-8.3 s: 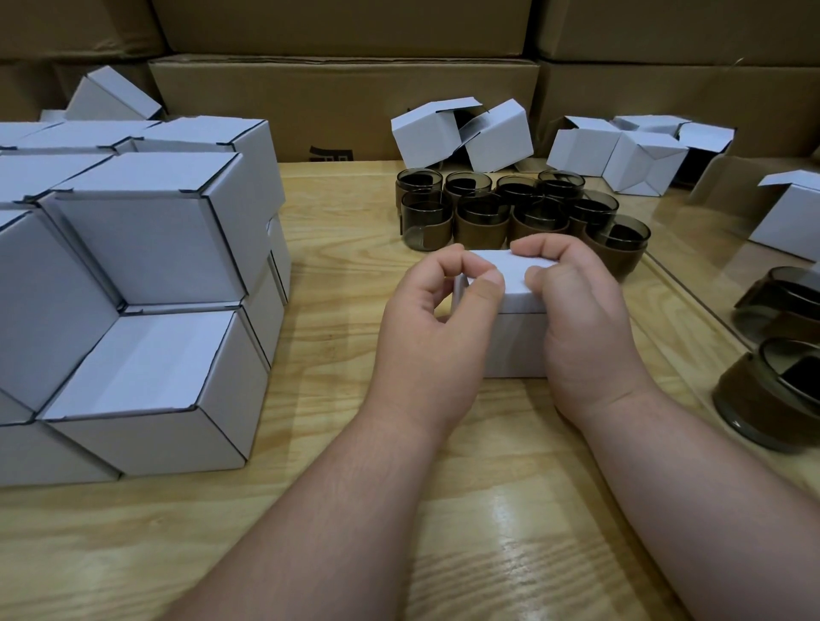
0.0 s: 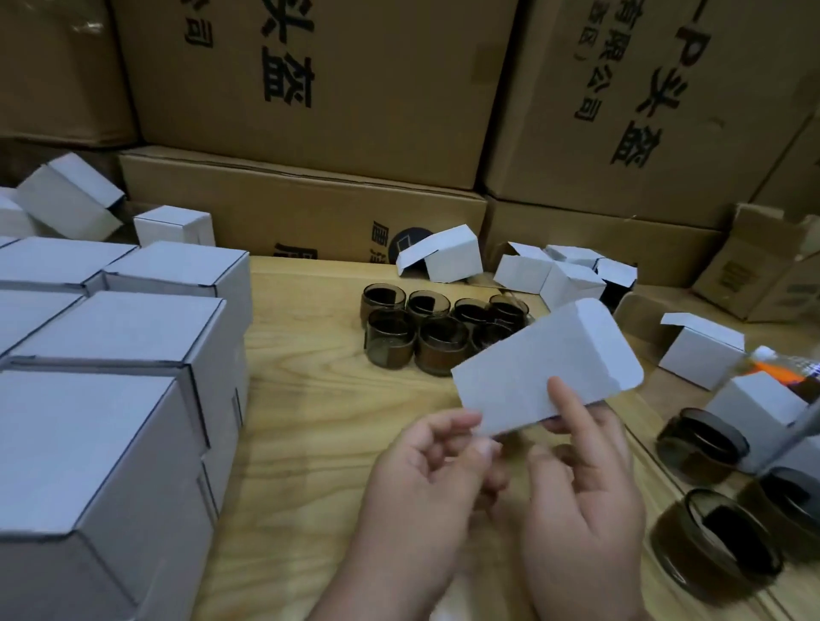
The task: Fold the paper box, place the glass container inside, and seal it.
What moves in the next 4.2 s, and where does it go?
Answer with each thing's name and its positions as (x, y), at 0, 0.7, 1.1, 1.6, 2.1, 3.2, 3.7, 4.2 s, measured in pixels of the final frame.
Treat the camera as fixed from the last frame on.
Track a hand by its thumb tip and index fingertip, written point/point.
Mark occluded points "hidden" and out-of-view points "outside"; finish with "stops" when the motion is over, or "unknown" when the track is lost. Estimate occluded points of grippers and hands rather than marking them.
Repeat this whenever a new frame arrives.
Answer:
white paper box: (532, 375) (441, 397) (427, 404) (442, 454) (438, 476) (445, 466) stops
left hand: (518, 449)/(491, 404) (472, 451)/(414, 370) (463, 455)/(382, 364) (435, 420)/(426, 381) (397, 394)/(401, 418) (449, 430)/(417, 367) (447, 435)/(396, 369) (393, 416)/(405, 382)
right hand: (540, 452)/(553, 384) (485, 436)/(481, 381) (498, 407)/(490, 366) (491, 405)/(467, 407) (465, 422)/(432, 394) (464, 437)/(450, 370) (496, 408)/(443, 386) (493, 412)/(447, 398)

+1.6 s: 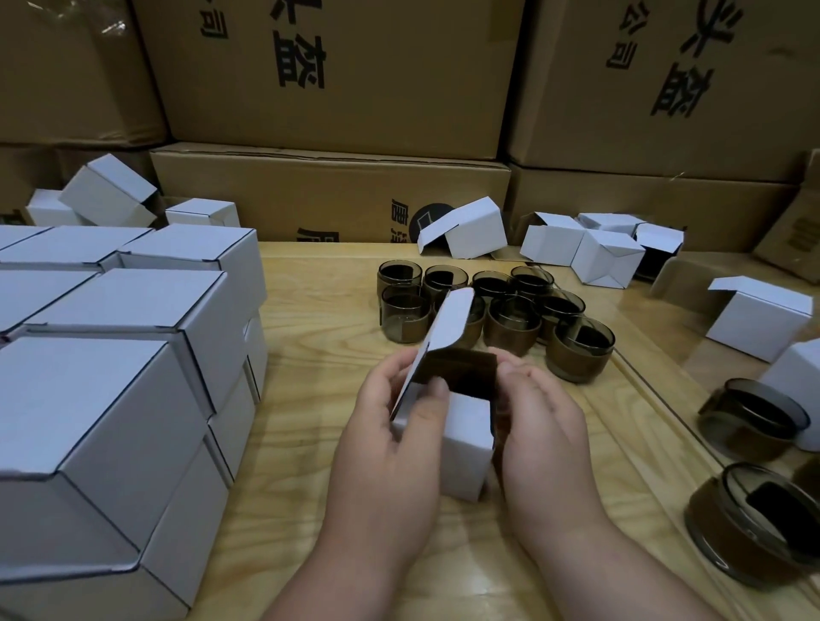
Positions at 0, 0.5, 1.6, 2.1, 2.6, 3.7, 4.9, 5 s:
white paper box: (448, 423) (442, 443) (448, 432) (452, 436) (448, 439) (451, 425) (454, 419) (456, 418)
smoked glass container with brown sleeve: (579, 348) (579, 348) (579, 348) (579, 348) (579, 348) (579, 348) (551, 360) (552, 362)
left hand: (437, 387)/(432, 349) (396, 359)/(406, 386) (448, 394)/(418, 333) (445, 399)/(403, 338) (389, 380)/(410, 350) (409, 386)/(408, 344) (414, 406)/(413, 369) (416, 401)/(412, 367)
right hand: (500, 372)/(476, 376) (468, 388)/(438, 362) (467, 403)/(455, 337) (499, 372)/(451, 354) (498, 376)/(454, 366) (514, 375)/(478, 352) (551, 354)/(552, 336) (537, 348)/(546, 340)

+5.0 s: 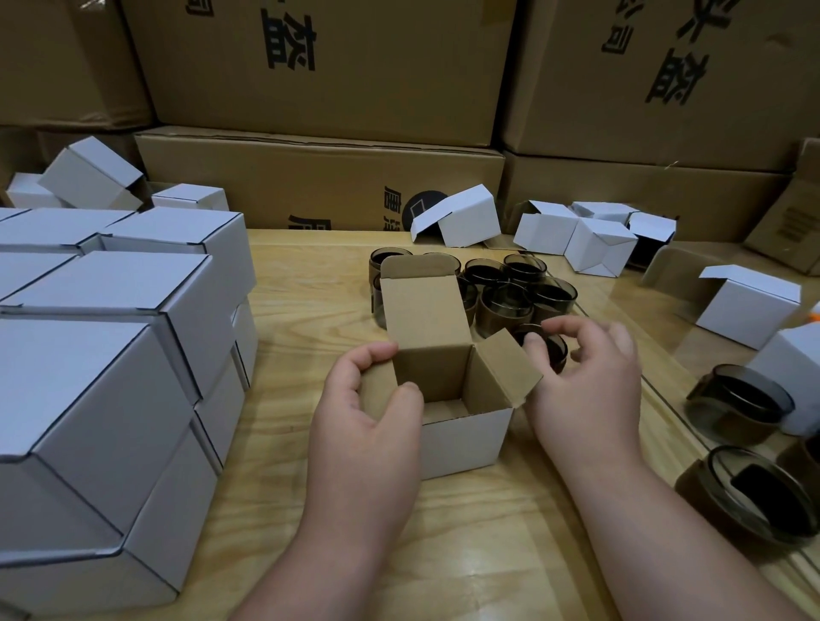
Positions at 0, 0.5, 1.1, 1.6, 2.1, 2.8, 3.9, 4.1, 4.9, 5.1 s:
white paper box: (446, 403) (446, 405) (436, 401) (437, 400) (423, 413) (423, 408) (442, 415) (444, 417) stops
smoked glass container with brown sleeve: (543, 348) (574, 320) (584, 298) (547, 253) (443, 349) (434, 379) (445, 397) stops
left hand: (407, 387)/(402, 352) (405, 388)/(401, 352) (399, 394)/(379, 342) (402, 397)/(382, 347) (395, 390)/(384, 344) (387, 389)/(383, 345) (381, 359)/(367, 334) (390, 364)/(375, 329) (390, 359)/(404, 345) (394, 361)/(404, 351)
right hand: (528, 334)/(537, 326) (560, 310)/(570, 327) (593, 296)/(576, 309) (540, 266)/(556, 272) (415, 371)/(442, 361) (422, 383)/(446, 420) (480, 358)/(467, 320) (474, 368)/(472, 300) (488, 328)/(451, 337) (507, 330)/(451, 342)

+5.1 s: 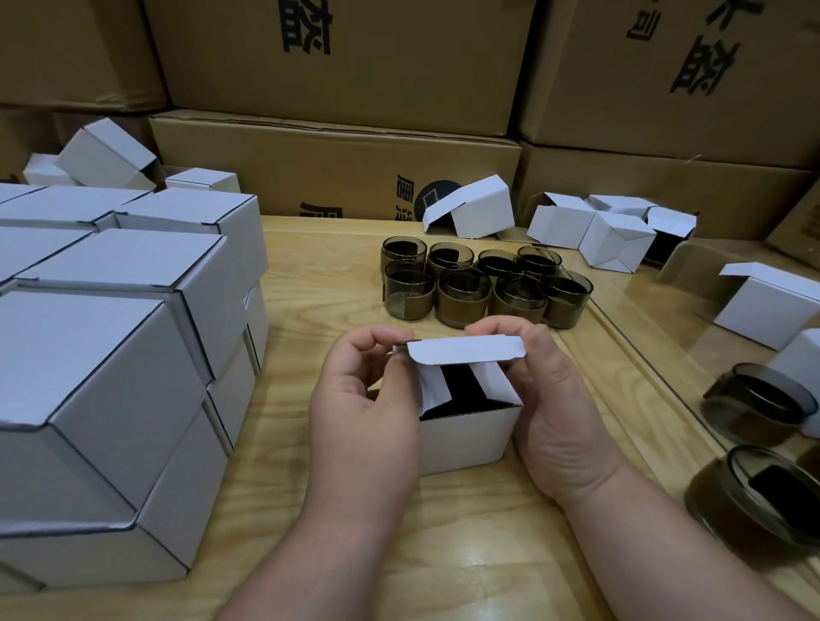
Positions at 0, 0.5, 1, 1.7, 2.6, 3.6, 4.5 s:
white paper box: (461, 407) (455, 409) (458, 394) (460, 394) (461, 391) stops
left hand: (406, 349)/(418, 338) (387, 333)/(417, 333) (417, 338)/(409, 327) (405, 332)/(409, 327) (417, 336)/(415, 328) (444, 360)/(436, 331) (433, 375)/(438, 344)
right hand: (526, 318)/(465, 331) (505, 341)/(465, 333) (501, 327)/(471, 324) (496, 321)/(470, 327) (501, 318)/(475, 334) (499, 343)/(477, 324) (488, 380)/(461, 337)

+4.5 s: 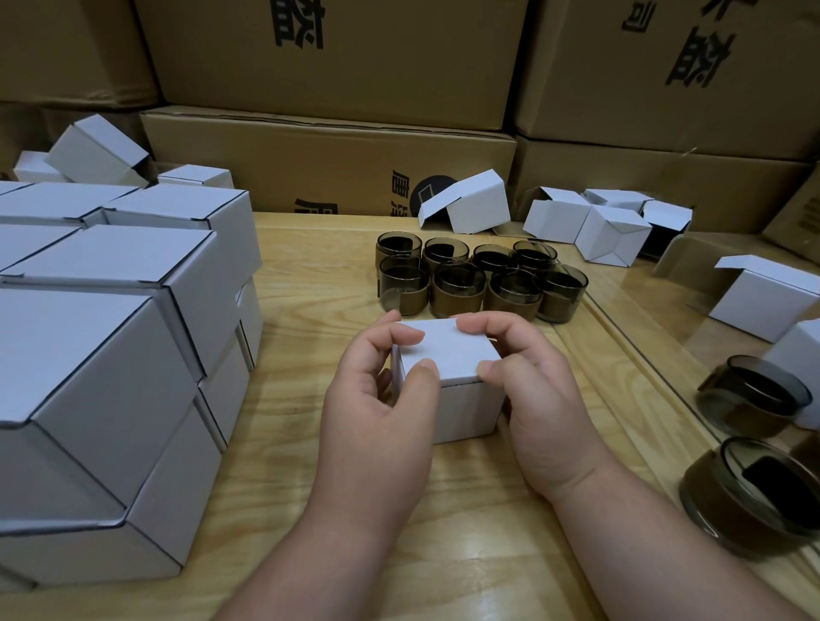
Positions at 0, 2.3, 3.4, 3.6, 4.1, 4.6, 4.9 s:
white paper box: (452, 380) hidden outside stops
white paper box: (473, 202) (473, 202) (473, 202) (473, 202) (468, 191) (407, 143) (472, 257)

